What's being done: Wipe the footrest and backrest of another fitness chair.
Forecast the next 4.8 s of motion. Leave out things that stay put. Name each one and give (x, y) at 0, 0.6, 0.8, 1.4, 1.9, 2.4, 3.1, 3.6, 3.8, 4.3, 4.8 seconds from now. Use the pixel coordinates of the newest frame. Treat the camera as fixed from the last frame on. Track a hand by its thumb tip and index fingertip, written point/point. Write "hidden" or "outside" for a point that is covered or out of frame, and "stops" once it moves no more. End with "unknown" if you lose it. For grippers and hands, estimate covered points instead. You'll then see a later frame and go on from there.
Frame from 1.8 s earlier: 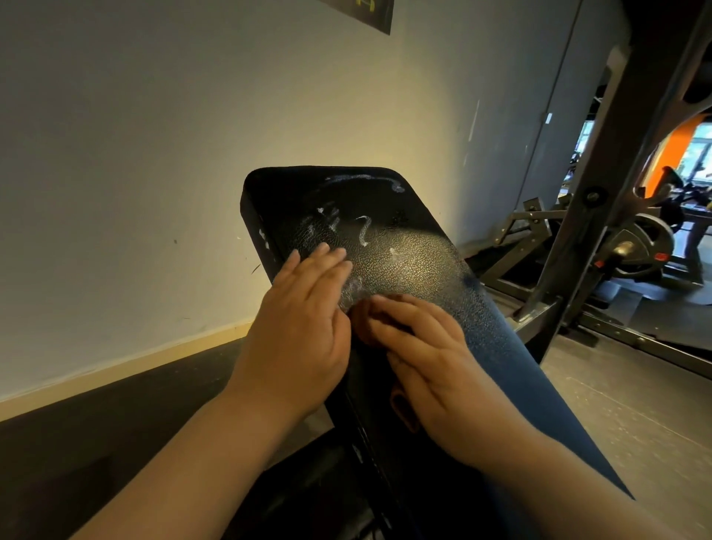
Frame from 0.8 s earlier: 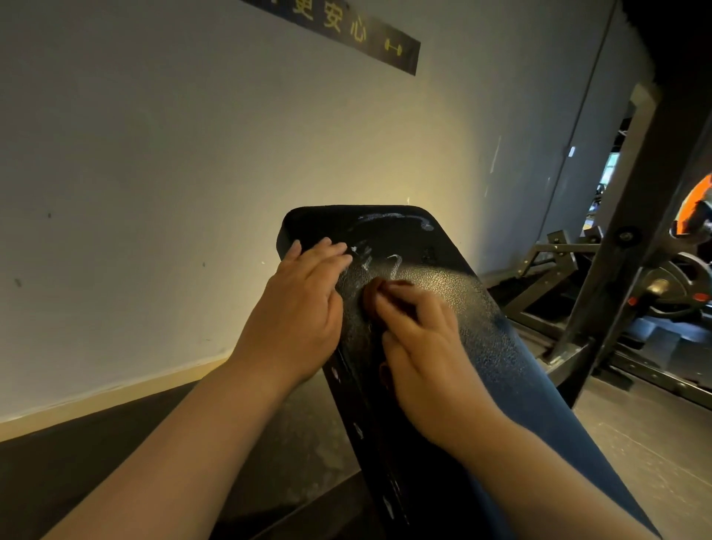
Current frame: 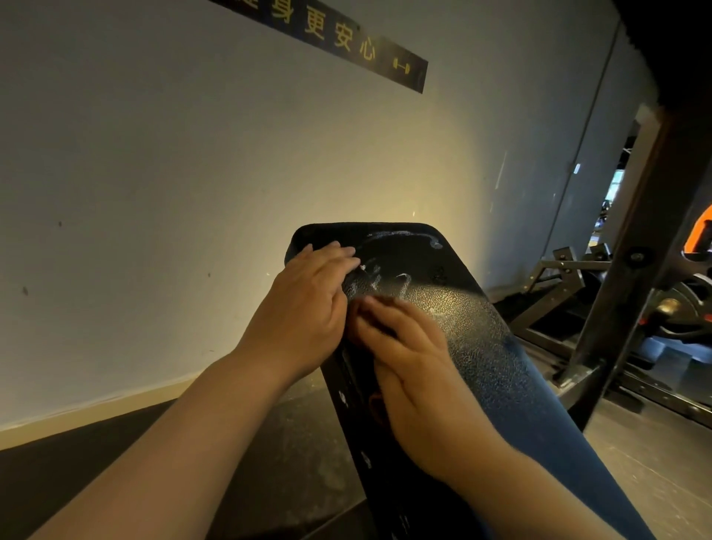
dark red cleaning cloth: (363, 316) (356, 287) (355, 294) (369, 263) (367, 266) (351, 278) (404, 297) (400, 290) (405, 270) (377, 296) (416, 319)
left hand: (341, 279)/(361, 252) (328, 249)/(350, 231) (327, 250)/(350, 231) (328, 252)/(351, 229) (327, 253)/(351, 230) (331, 253)/(351, 233) (324, 258)/(350, 231) (345, 270)/(359, 240) (342, 272)/(360, 241) stops
right hand: (376, 346)/(349, 305) (376, 310)/(351, 276) (374, 319)/(346, 287) (386, 283)/(366, 250) (376, 293)/(359, 260) (363, 306)/(341, 269) (418, 316)/(398, 278) (417, 307)/(394, 273) (417, 291)/(397, 260) (393, 326)/(365, 290) (440, 348)/(416, 312)

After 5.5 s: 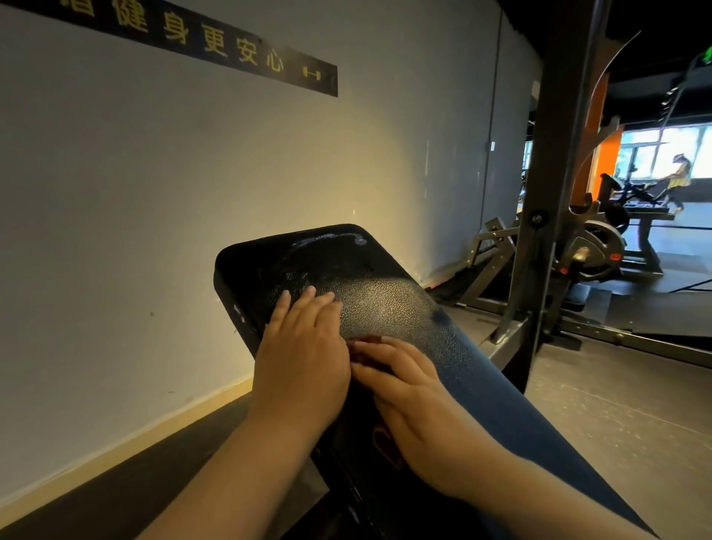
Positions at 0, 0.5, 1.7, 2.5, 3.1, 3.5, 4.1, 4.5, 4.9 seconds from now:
dark red cleaning cloth: (365, 346) (386, 385) (336, 319) (319, 298) (340, 310) (340, 303) (345, 300) (345, 306) (336, 306)
left hand: (332, 330)/(334, 307) (342, 382)/(351, 334) (324, 314)/(321, 277) (311, 282)/(312, 248) (329, 301)/(341, 263) (334, 286)/(334, 253) (344, 301)/(339, 261) (341, 308)/(347, 267) (329, 297)/(333, 262)
right hand: (375, 387)/(342, 357) (416, 417)/(384, 385) (374, 326)/(363, 301) (364, 299)/(352, 281) (359, 290)/(353, 266) (363, 292)/(354, 269) stops

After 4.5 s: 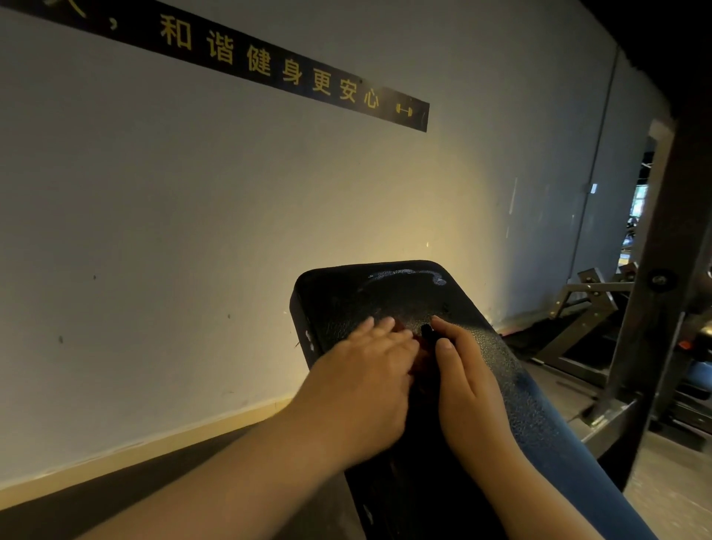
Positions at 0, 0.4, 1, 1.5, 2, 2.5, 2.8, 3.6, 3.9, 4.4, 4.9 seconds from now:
dark red cleaning cloth: (418, 353) (408, 351) (409, 345) (403, 347) (375, 299) (391, 308) (386, 298) (378, 277) (392, 266) (386, 282) (394, 269)
left hand: (414, 355)/(425, 310) (402, 341)/(410, 302) (400, 337)/(409, 295) (391, 323)/(403, 282) (363, 284)/(362, 246) (378, 308)/(377, 259) (372, 295)/(374, 242) (349, 273)/(359, 245) stops
right hand: (443, 341)/(430, 319) (441, 341)/(429, 316) (440, 342)/(431, 317) (441, 338)/(430, 315) (438, 342)/(428, 314) (433, 344)/(425, 317) (429, 345)/(421, 317) (364, 295)/(361, 268) (389, 282)/(385, 259) (378, 298)/(366, 272) (387, 284)/(376, 260)

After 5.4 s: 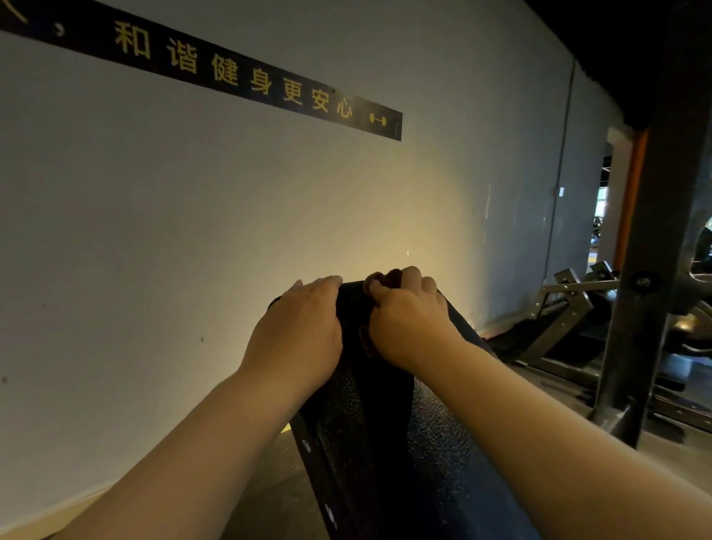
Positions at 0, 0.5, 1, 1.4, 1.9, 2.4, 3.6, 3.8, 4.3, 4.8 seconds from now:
dark red cleaning cloth: (386, 283) (394, 299) (418, 280) (411, 276) (426, 286) (425, 308) (391, 296) (418, 280) (392, 291) (421, 280)
left hand: (323, 303)/(337, 271) (360, 314)/(365, 269) (352, 307)/(364, 267) (355, 311)/(365, 272) (357, 313)/(367, 271) stops
right hand: (373, 305)/(369, 275) (384, 322)/(372, 290) (413, 292)/(399, 267) (397, 293)/(394, 264) (419, 306)/(409, 281) (429, 325)/(409, 297) (401, 313)/(376, 287) (420, 295)/(403, 271) (400, 315)/(376, 286) (422, 299)/(403, 272)

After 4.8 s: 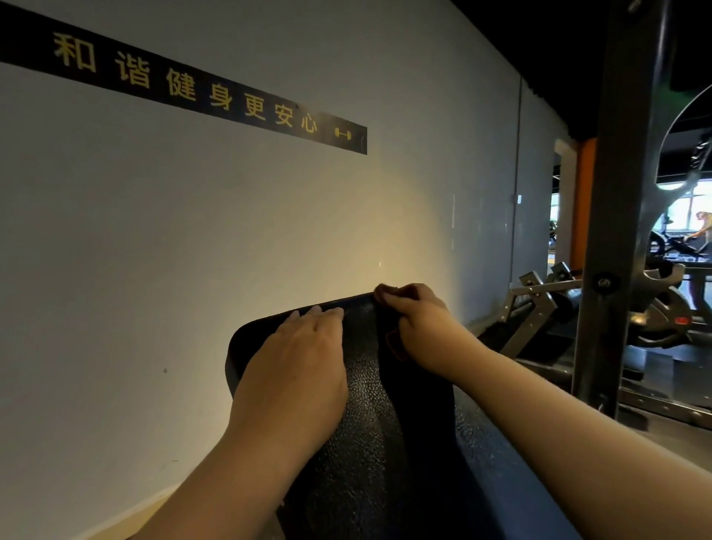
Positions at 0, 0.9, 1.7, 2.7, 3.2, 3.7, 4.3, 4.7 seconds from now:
dark red cleaning cloth: (396, 295) (412, 348) (332, 362) (380, 375) (379, 321) (331, 313) (368, 297) (396, 293)
left hand: (328, 336)/(339, 285) (337, 363)/(346, 313) (313, 347)/(294, 304) (381, 394)/(356, 330) (305, 337)/(331, 310) (305, 326)/(324, 302) (297, 332)/(317, 322) (315, 371)/(327, 355)
right hand: (399, 315)/(377, 288) (403, 375)/(384, 336) (413, 416)/(406, 364) (405, 419)/(397, 369) (379, 334)/(376, 301) (346, 333)/(323, 306) (381, 313)/(365, 287) (403, 309)/(394, 284)

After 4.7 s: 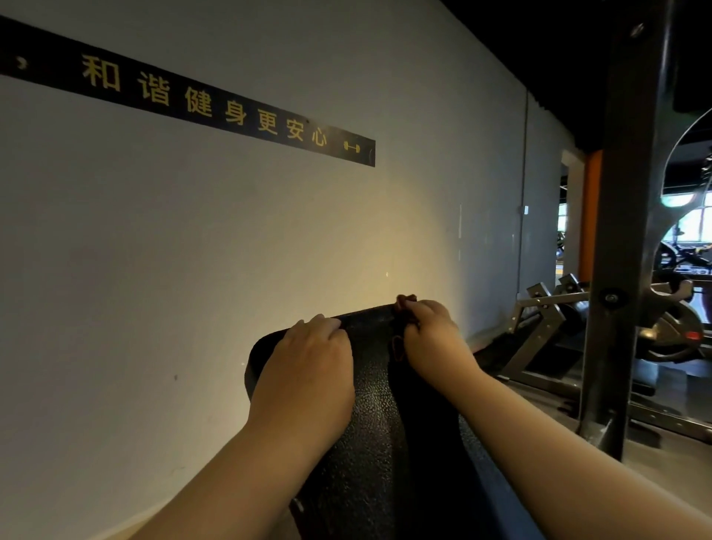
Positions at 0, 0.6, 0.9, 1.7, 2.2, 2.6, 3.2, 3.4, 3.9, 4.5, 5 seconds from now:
dark red cleaning cloth: (406, 307) (376, 323) (376, 317) (367, 319) (409, 330) (412, 308) (413, 333) (436, 345) (456, 415) outside (318, 532)
left hand: (329, 383)/(341, 367) (335, 363)/(350, 334) (334, 383)/(349, 353) (338, 358)/(353, 333) (339, 349)/(355, 319) (339, 350)/(355, 319) (339, 349)/(354, 320) (336, 347)/(352, 318) (371, 398)/(376, 345) outside outside/(278, 486)
right hand: (412, 323)/(404, 298) (390, 343)/(375, 310) (393, 343)/(377, 308) (390, 345)/(367, 312) (429, 355)/(406, 319) (420, 332)/(406, 299) (440, 361)/(408, 331) (435, 377)/(411, 342) (468, 477)/(433, 422) outside/(340, 525) outside/(330, 483)

